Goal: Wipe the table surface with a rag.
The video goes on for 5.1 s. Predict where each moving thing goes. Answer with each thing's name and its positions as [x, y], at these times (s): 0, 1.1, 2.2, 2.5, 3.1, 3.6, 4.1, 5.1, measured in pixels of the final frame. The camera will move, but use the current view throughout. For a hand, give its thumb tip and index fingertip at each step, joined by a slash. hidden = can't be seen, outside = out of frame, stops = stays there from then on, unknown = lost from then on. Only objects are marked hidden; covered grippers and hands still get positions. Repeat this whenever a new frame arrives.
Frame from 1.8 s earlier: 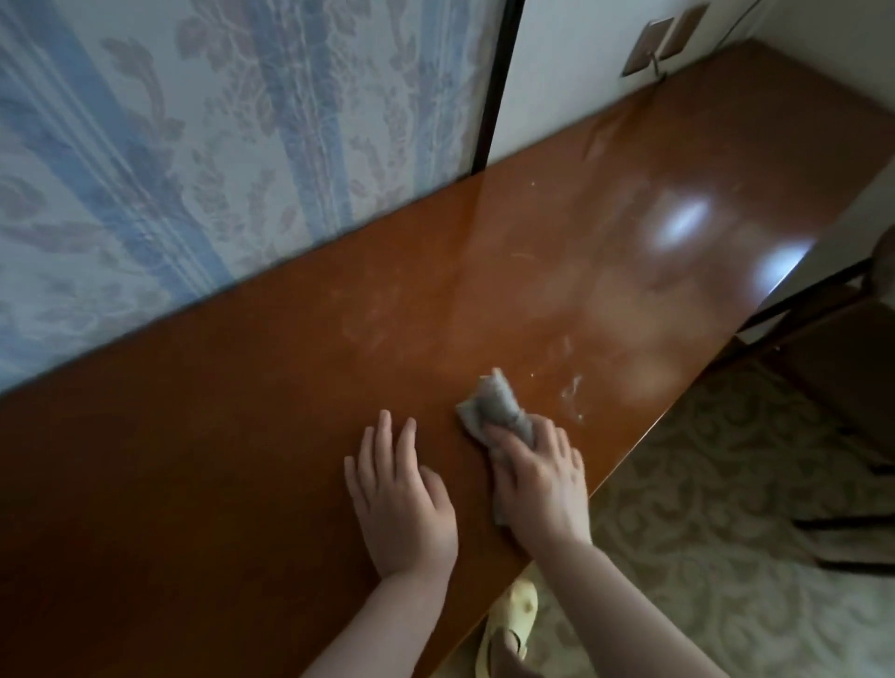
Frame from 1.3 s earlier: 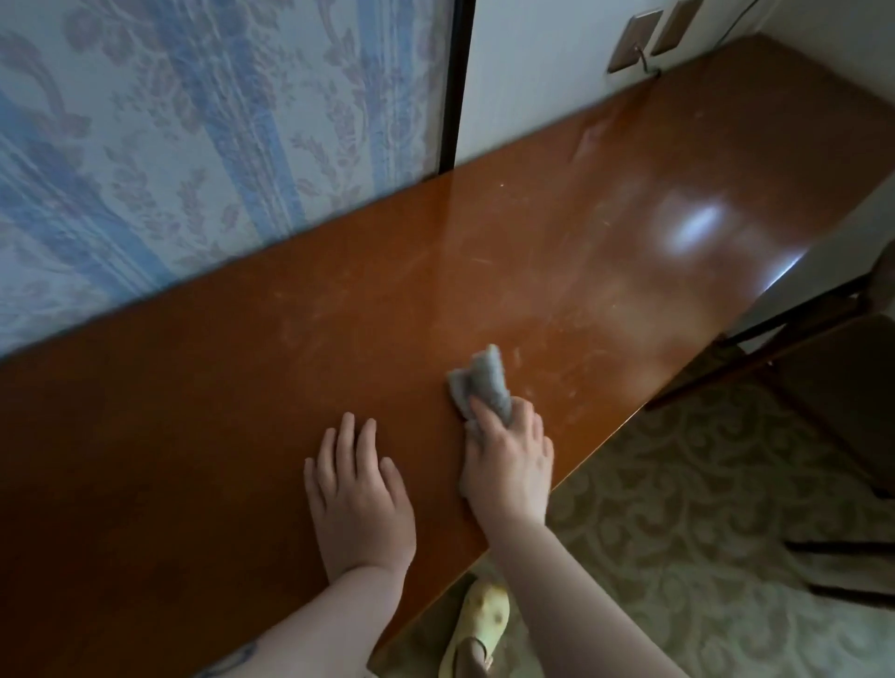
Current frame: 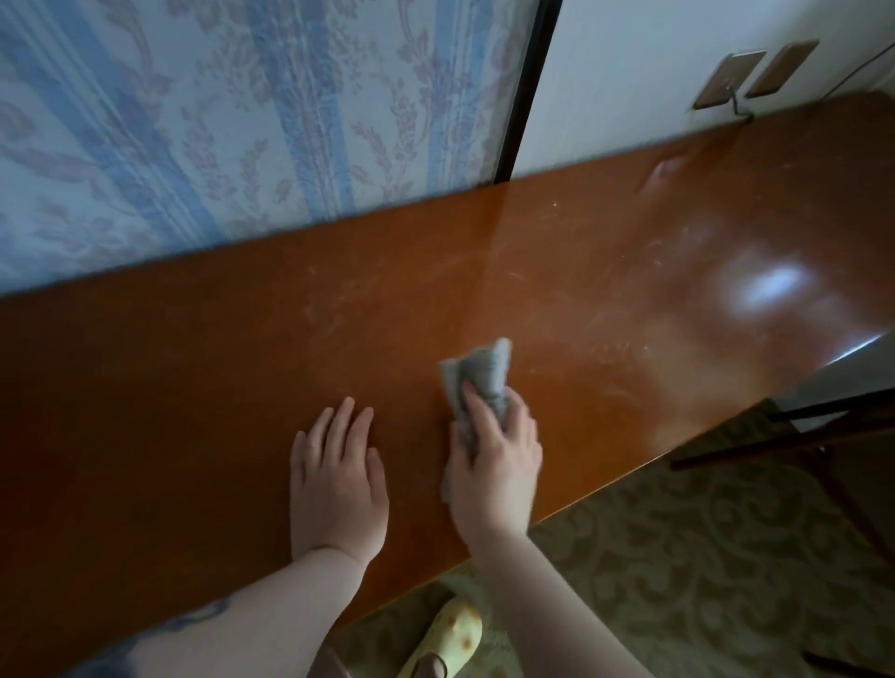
grey cleaning rag: [478, 391] [324, 437] [346, 354] [260, 404] [283, 368] [297, 362] [300, 365] [293, 358]
left hand: [366, 441]/[363, 416] [281, 441]/[279, 403] [254, 418]/[248, 382] [258, 418]/[249, 381] [255, 420]/[249, 384] [259, 421]/[251, 384] [254, 418]/[250, 384] [228, 390]/[223, 360]
right hand: [462, 433]/[469, 390] [345, 471]/[322, 443] [351, 396]/[339, 364] [277, 453]/[246, 421] [313, 395]/[286, 375] [312, 412]/[284, 363] [305, 411]/[286, 368] [309, 400]/[281, 361]

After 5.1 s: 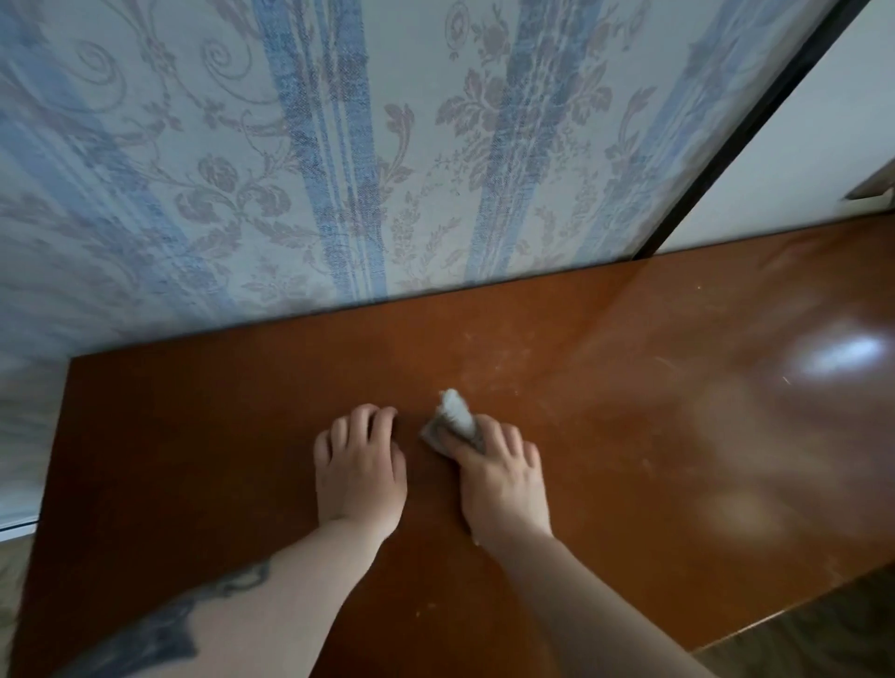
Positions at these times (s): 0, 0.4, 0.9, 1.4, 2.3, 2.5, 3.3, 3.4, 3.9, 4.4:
grey cleaning rag: [454, 426] [429, 425] [415, 410] [411, 407] [431, 389] [425, 395] [428, 378] [411, 390] [398, 368] [427, 309]
left hand: [389, 450]/[385, 419] [379, 422]/[370, 393] stops
right hand: [466, 471]/[445, 429] [434, 475]/[412, 439] [427, 466]/[406, 422] [414, 452]/[402, 407] [437, 428]/[427, 397] [442, 425]/[431, 411] [439, 409]/[425, 392] [427, 419]/[405, 406] [406, 397]/[392, 377] [424, 333]/[417, 305]

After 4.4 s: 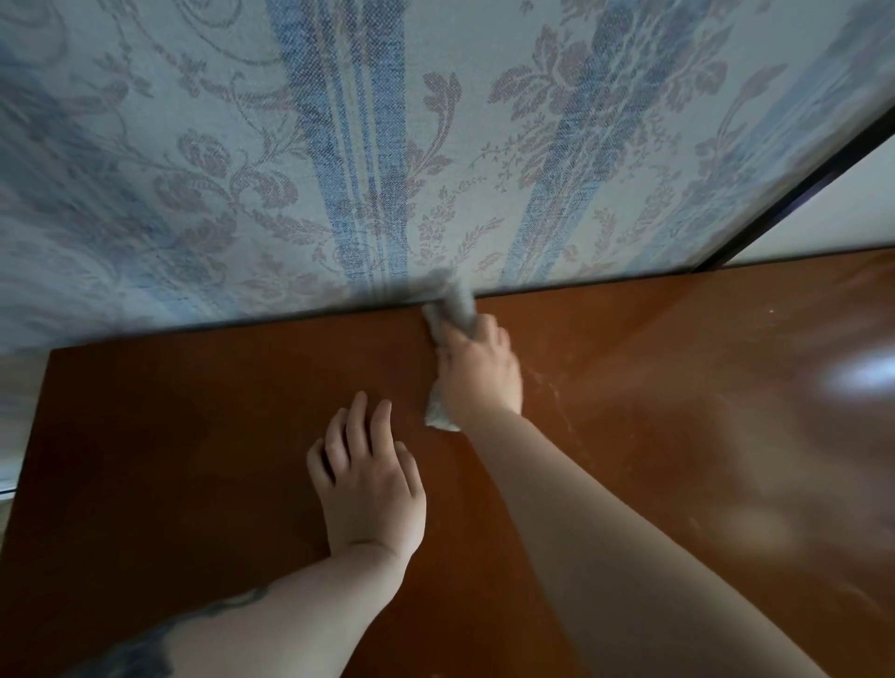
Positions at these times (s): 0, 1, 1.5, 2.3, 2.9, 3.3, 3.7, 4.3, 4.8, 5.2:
grey cleaning rag: [453, 319] [466, 380] [542, 408] [563, 529] [391, 590] [459, 584] [462, 575] [523, 589] [536, 570] [450, 574]
left hand: [393, 446]/[378, 411] [450, 478]/[445, 446] [487, 487]/[483, 448] [390, 505]/[396, 458] [363, 521]/[373, 472] stops
right hand: [447, 346]/[442, 312] [463, 416]/[460, 380] [531, 444]/[533, 403] [550, 568]/[554, 517] [378, 667]/[389, 588] [421, 626]/[493, 537] [425, 637]/[454, 563] [574, 596]/[587, 530] [481, 609]/[509, 538] [440, 647]/[433, 574]

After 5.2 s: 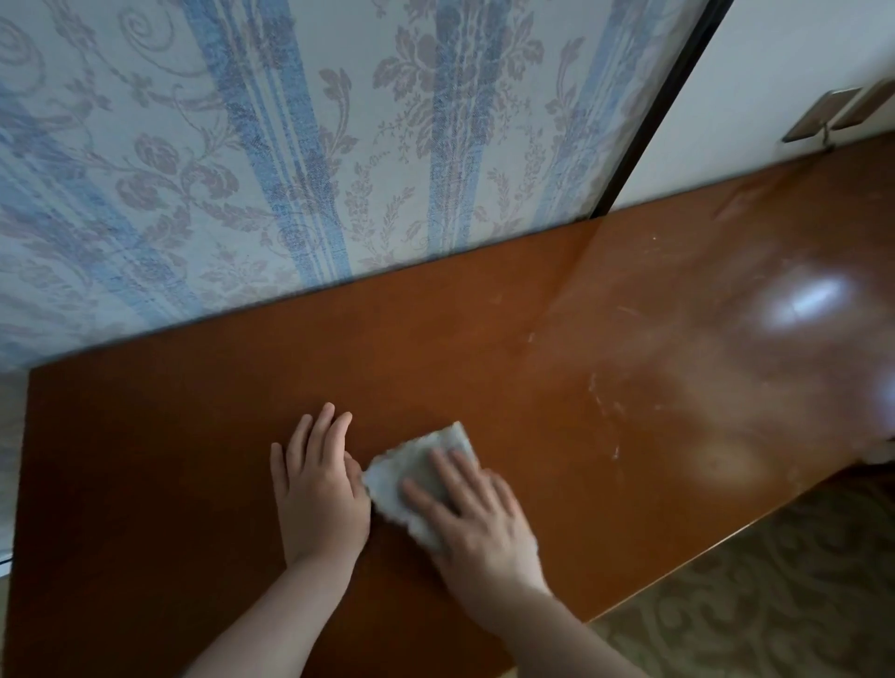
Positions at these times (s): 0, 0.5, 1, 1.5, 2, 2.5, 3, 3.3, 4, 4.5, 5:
grey cleaning rag: [424, 482] [512, 429] [555, 417] [628, 421] [688, 444] [722, 437] [597, 391] [514, 409] [551, 345] [528, 331] [525, 334]
left hand: [342, 459]/[344, 419] [392, 431]/[393, 395] [428, 404]/[426, 368] [432, 404]/[427, 371] [480, 396]/[466, 365] [480, 396]/[464, 367] [478, 397]/[465, 367] [460, 392]/[456, 363] [436, 385]/[423, 354] [420, 384]/[401, 359] [418, 384]/[400, 359]
right hand: [425, 540]/[409, 485] [514, 476]/[519, 424] [562, 456]/[562, 409] [615, 449]/[632, 407] [671, 477]/[698, 441] [700, 467]/[727, 431] [599, 422]/[603, 377] [498, 452]/[487, 401] [549, 371]/[543, 329] [520, 368]/[516, 318] [525, 378]/[512, 330]

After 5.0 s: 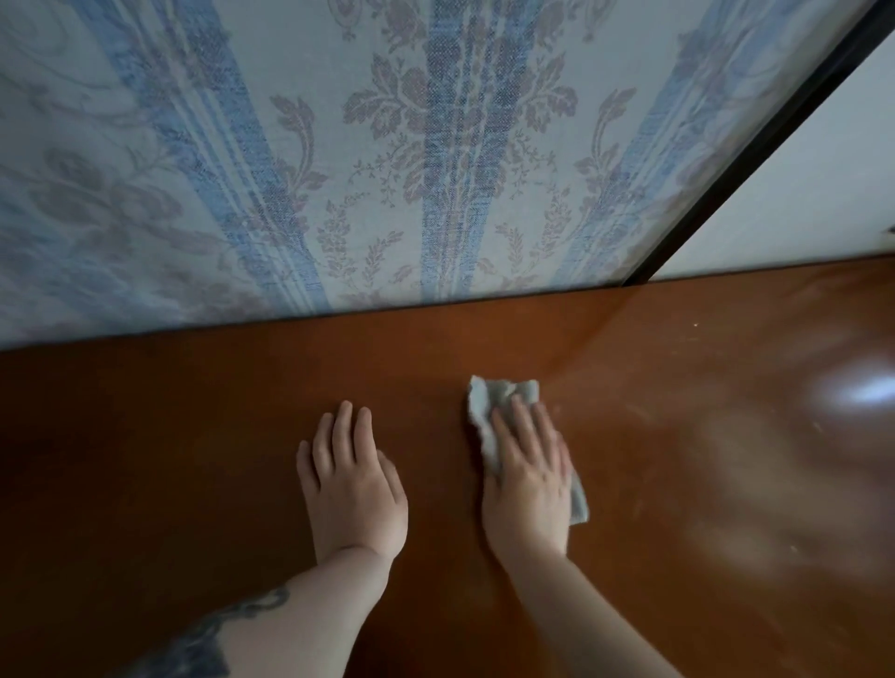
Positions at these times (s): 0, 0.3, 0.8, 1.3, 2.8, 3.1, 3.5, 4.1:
grey cleaning rag: [506, 419] [460, 363] [476, 336] [528, 368] [647, 551] [652, 522] [633, 553] [806, 651]
left hand: [368, 455]/[357, 418] [374, 454]/[360, 419] [377, 453]/[362, 415] [375, 459]/[369, 414] [509, 477]/[532, 439] [511, 484]/[537, 445] [568, 531]/[592, 498] [605, 540]/[616, 495]
right hand: [495, 470]/[492, 412] [472, 400]/[455, 358] [478, 367]/[474, 317] [523, 397]/[539, 346] [614, 574]/[651, 527] [633, 557]/[653, 504] [599, 582]/[611, 525] [761, 664]/[809, 630]

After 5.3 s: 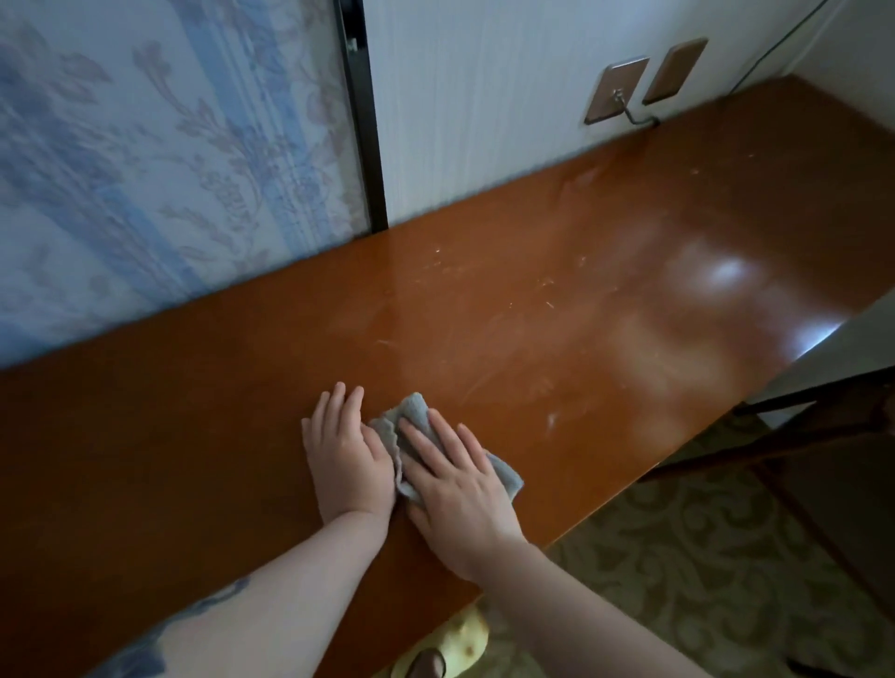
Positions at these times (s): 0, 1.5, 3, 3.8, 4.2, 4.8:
grey cleaning rag: [421, 445] [425, 420] [484, 401] [347, 410] [349, 410] [315, 351]
left hand: [353, 427]/[355, 393] [336, 432]/[327, 397] [350, 421]/[347, 389] [293, 413]/[280, 384] [295, 413]/[279, 379] [285, 398]/[264, 384]
right hand: [404, 491]/[398, 438] [425, 455]/[414, 405] [478, 431]/[474, 386] [337, 449]/[311, 403] [342, 435]/[318, 390] [320, 372]/[293, 331]

